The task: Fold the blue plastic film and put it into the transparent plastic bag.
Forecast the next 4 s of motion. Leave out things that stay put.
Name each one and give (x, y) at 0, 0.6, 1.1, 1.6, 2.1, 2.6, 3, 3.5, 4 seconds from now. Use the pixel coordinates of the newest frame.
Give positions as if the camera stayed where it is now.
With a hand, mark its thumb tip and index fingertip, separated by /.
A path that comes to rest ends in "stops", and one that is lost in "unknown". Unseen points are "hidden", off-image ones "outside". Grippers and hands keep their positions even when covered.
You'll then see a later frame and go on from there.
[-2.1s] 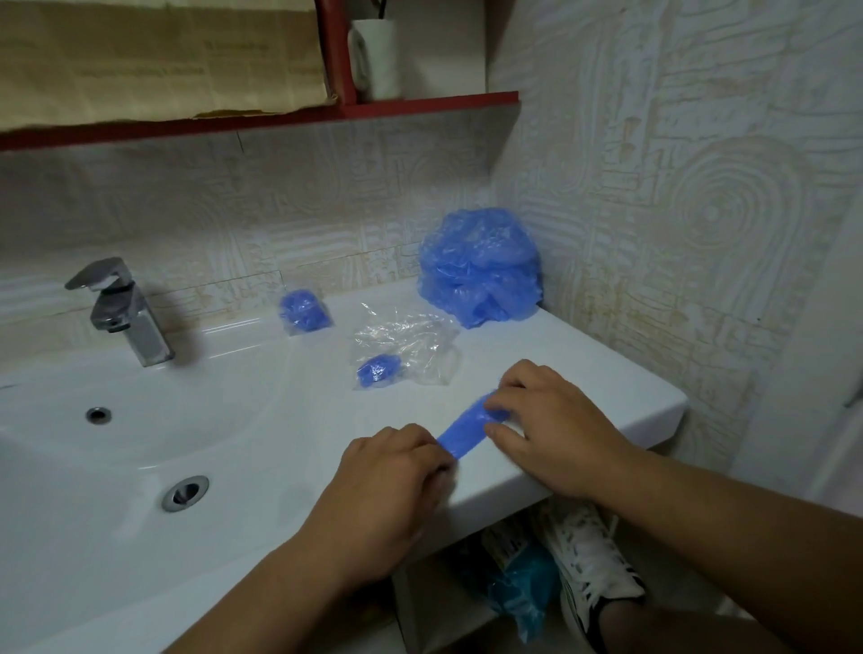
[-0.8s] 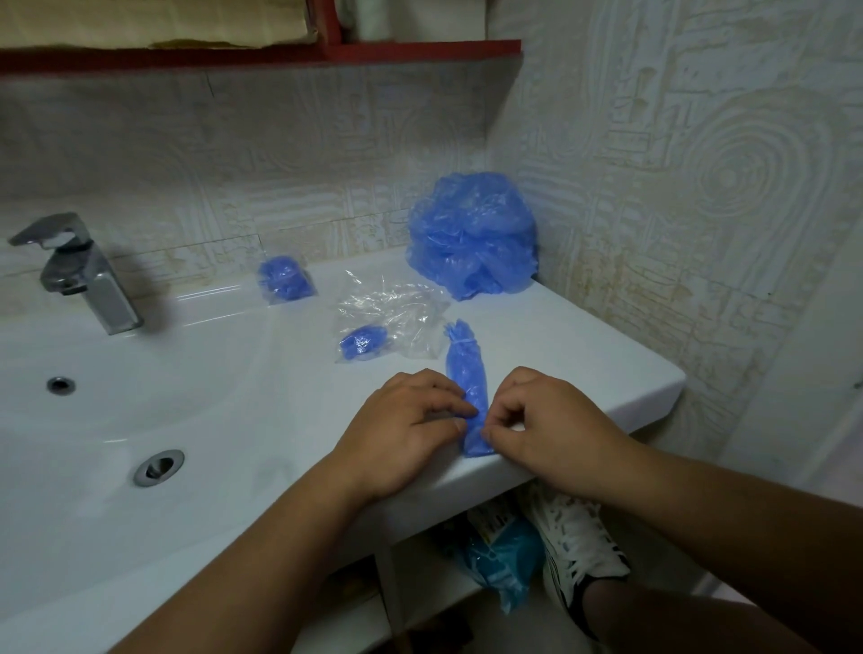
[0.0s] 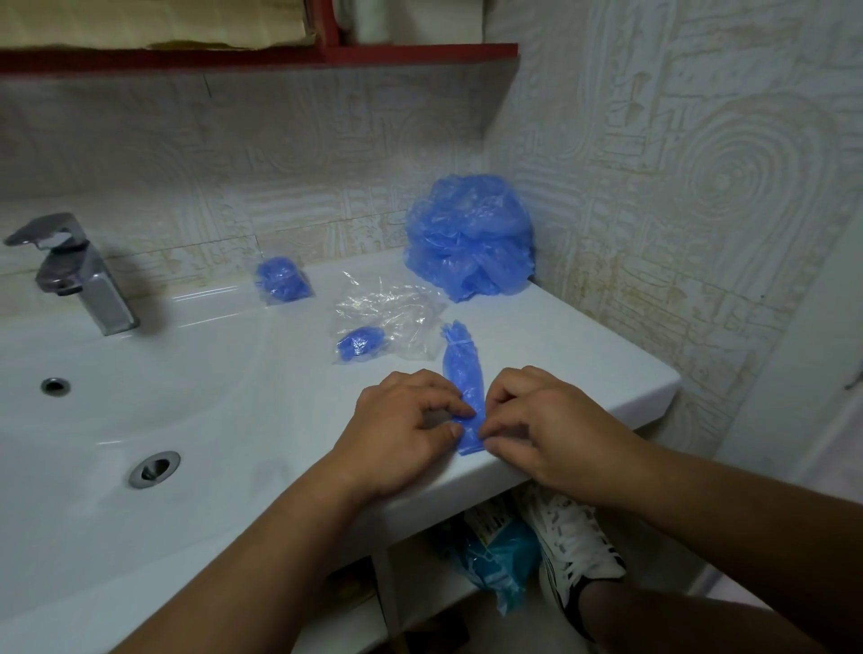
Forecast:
left hand: (461, 422)/(475, 410) (471, 425)/(472, 419) (467, 424)/(468, 422) (465, 419)/(462, 434) (462, 428)/(460, 425) (460, 430)/(468, 433) (466, 419)/(461, 413) (453, 427)/(469, 426) (470, 423)/(466, 434)
right hand: (478, 440)/(467, 429) (477, 413)/(479, 426) (477, 449)/(461, 418) (475, 421)/(475, 435) (469, 447)/(461, 429) (481, 448)/(477, 446) (474, 413)/(474, 415) (497, 459)/(468, 421) (481, 423)/(472, 420)

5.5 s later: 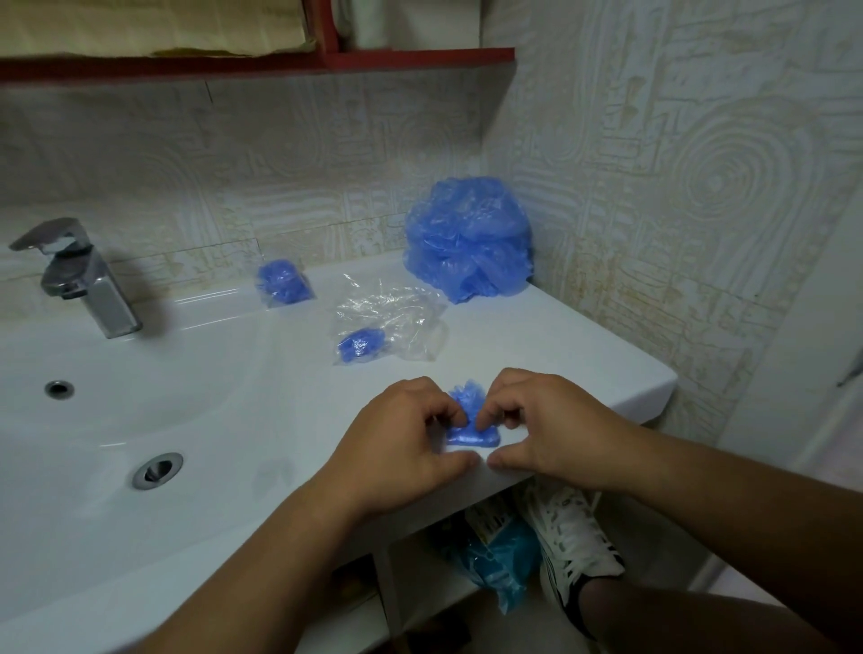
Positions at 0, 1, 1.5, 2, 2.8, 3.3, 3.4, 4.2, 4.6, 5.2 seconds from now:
blue plastic film: (471, 418) (468, 427) (465, 411) (458, 402) (442, 359) (421, 378) (415, 384) (378, 312) (368, 303) (368, 303)
transparent plastic bag: (388, 321) (388, 321) (388, 321) (387, 312) (401, 366) (408, 364) (407, 364) (378, 324) (382, 301) (382, 301)
blue plastic film: (469, 220) (469, 220) (469, 220) (469, 220) (469, 220) (469, 220) (469, 220) (469, 220) (469, 220) (495, 192)
left hand: (479, 454)/(469, 428) (478, 437)/(466, 415) (458, 390)/(440, 414) (413, 370)/(419, 355) (423, 383)/(464, 326) (423, 357)/(439, 311) (423, 358)/(440, 308) (364, 317)/(346, 301) (424, 362)/(407, 325) (419, 358)/(397, 319)
right hand: (480, 461)/(469, 429) (475, 432)/(462, 415) (462, 397)/(457, 393) (474, 397)/(462, 382) (420, 353)/(428, 344) (468, 392)/(418, 370) (458, 402)/(416, 378) (501, 352)/(489, 321) (497, 277)/(494, 254) (531, 209)/(534, 145)

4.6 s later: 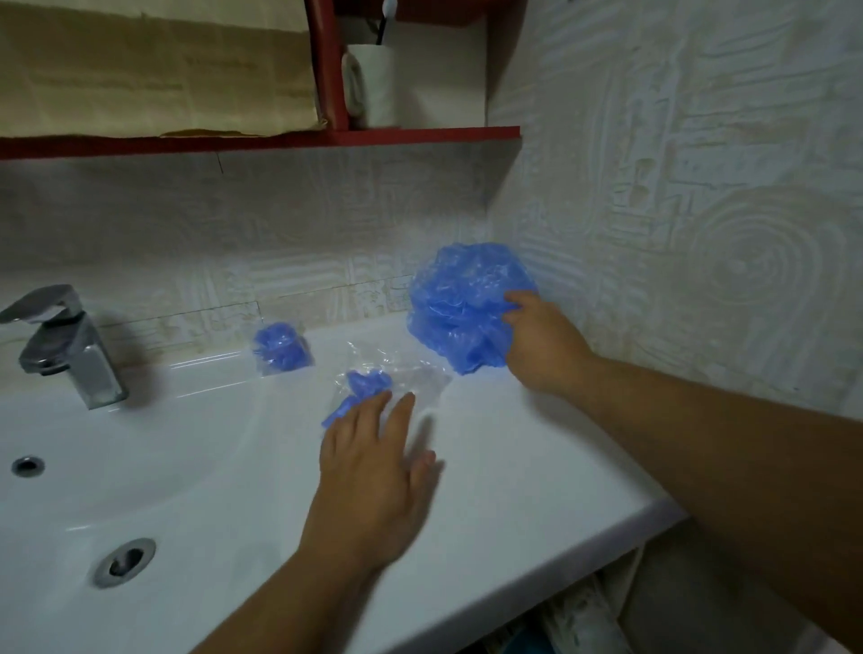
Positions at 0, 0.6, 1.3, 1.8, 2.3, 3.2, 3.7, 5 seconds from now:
blue plastic film: (473, 287) (505, 269) (391, 447) (457, 456) (545, 517) (537, 525) (446, 422) (452, 430)
left hand: (430, 454)/(411, 406) (424, 449)/(401, 400) (372, 448)/(401, 434) (341, 439)/(363, 425) (465, 503)/(454, 405) (431, 481)/(451, 518) (385, 429)/(407, 422) (364, 465)/(372, 459)
right hand: (507, 352)/(503, 326) (544, 288)/(546, 224) (502, 459)/(514, 428) (568, 484)/(540, 462) (551, 422)/(525, 443) (576, 442)/(555, 437) (471, 496)/(463, 495) (498, 520)/(497, 498)

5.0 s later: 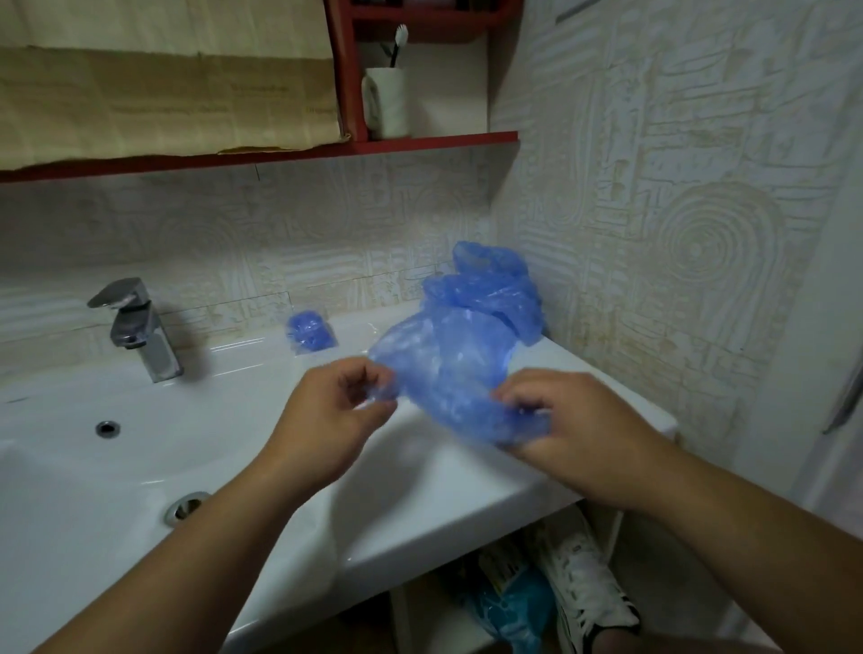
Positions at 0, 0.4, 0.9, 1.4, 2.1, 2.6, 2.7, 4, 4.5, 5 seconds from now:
blue plastic film: (454, 373) (451, 449) (452, 447) (454, 440) (440, 451) (459, 451) (459, 451) (449, 443) (447, 459) (468, 468)
left hand: (388, 405)/(395, 397) (416, 530)/(427, 435) (427, 475)/(424, 496) (400, 442)/(399, 468) (367, 434)/(359, 397) (456, 458)/(439, 412) (457, 457)/(440, 410) (440, 463)/(420, 416) (469, 489)/(430, 406) (474, 515)/(462, 463)
right hand: (489, 438)/(489, 423) (530, 505)/(469, 463) (509, 498)/(487, 468) (500, 443)/(493, 435) (485, 423)/(496, 438) (494, 414)/(499, 401) (513, 392)/(518, 371) (430, 462)/(410, 416) (460, 474)/(460, 411) (508, 490)/(479, 458)

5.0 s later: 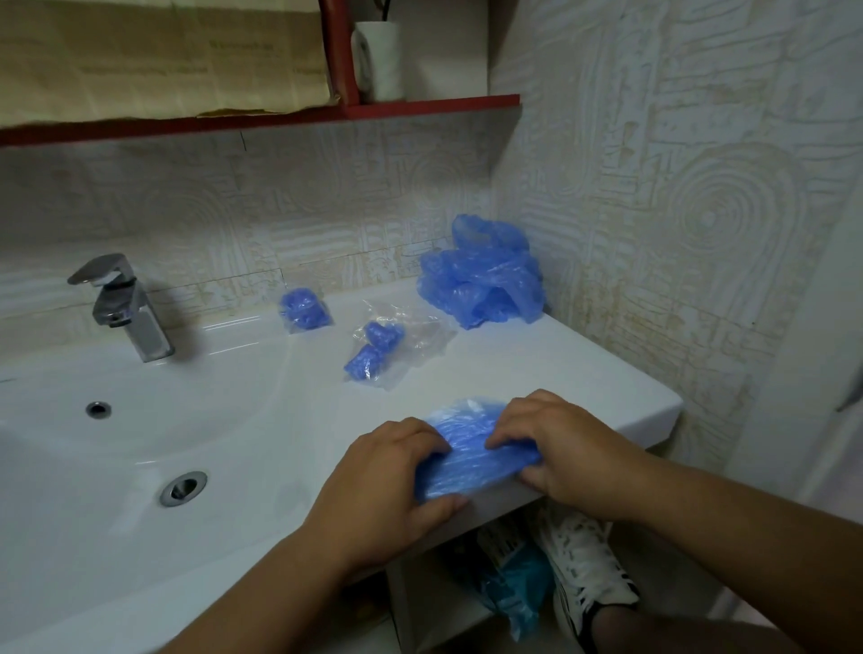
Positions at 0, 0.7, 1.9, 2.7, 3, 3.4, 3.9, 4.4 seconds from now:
blue plastic film: (465, 448) (439, 423) (435, 435) (421, 438) (430, 438) (463, 448) (459, 439) (440, 439)
left hand: (470, 496)/(459, 443) (368, 404)/(355, 394) (448, 474)/(411, 410) (436, 475)/(383, 412) (427, 453)/(363, 402) (467, 483)/(457, 451) (420, 430)/(407, 454) (385, 417)/(362, 440)
right hand: (506, 470)/(476, 438) (495, 396)/(492, 390) (460, 458)/(452, 404) (443, 463)/(439, 408) (474, 463)/(468, 399) (505, 455)/(473, 408) (500, 421)/(488, 413) (488, 411)/(491, 410)

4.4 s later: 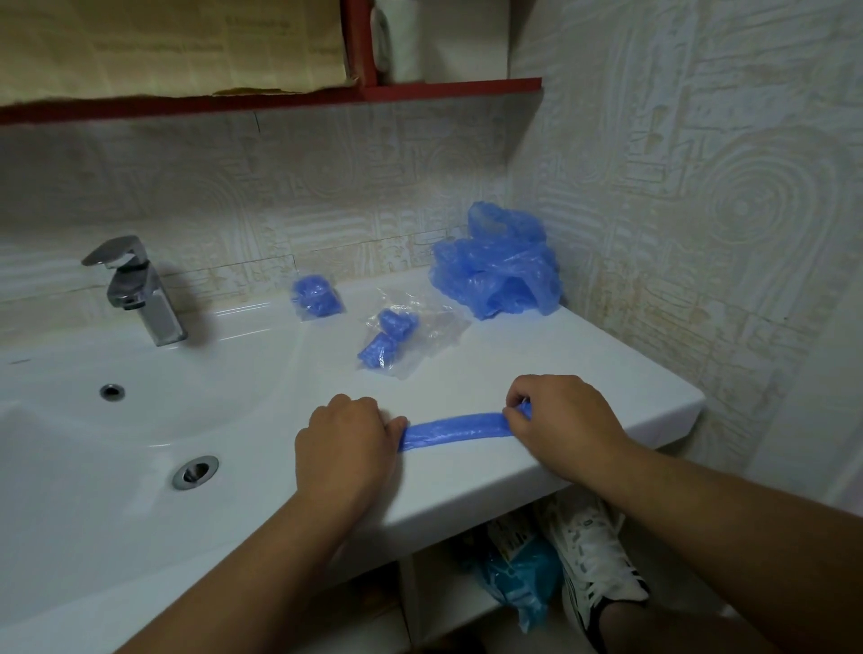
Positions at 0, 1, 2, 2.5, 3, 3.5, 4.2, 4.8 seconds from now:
blue plastic film: (456, 430) (477, 425) (463, 427) (462, 427) (472, 427) (471, 412) stops
left hand: (401, 406)/(376, 429) (493, 502)/(478, 402) (474, 478)/(436, 396) (417, 437)/(463, 425) (464, 435)/(487, 425) (476, 457)/(479, 427) (472, 445)/(479, 428) (461, 438)/(485, 441)
right hand: (505, 402)/(507, 402) (512, 402)/(502, 365) (472, 460)/(492, 396) (496, 425)/(478, 381) (499, 429)/(479, 402) (471, 468)/(474, 464) (481, 478)/(477, 460) (475, 447)/(481, 461)

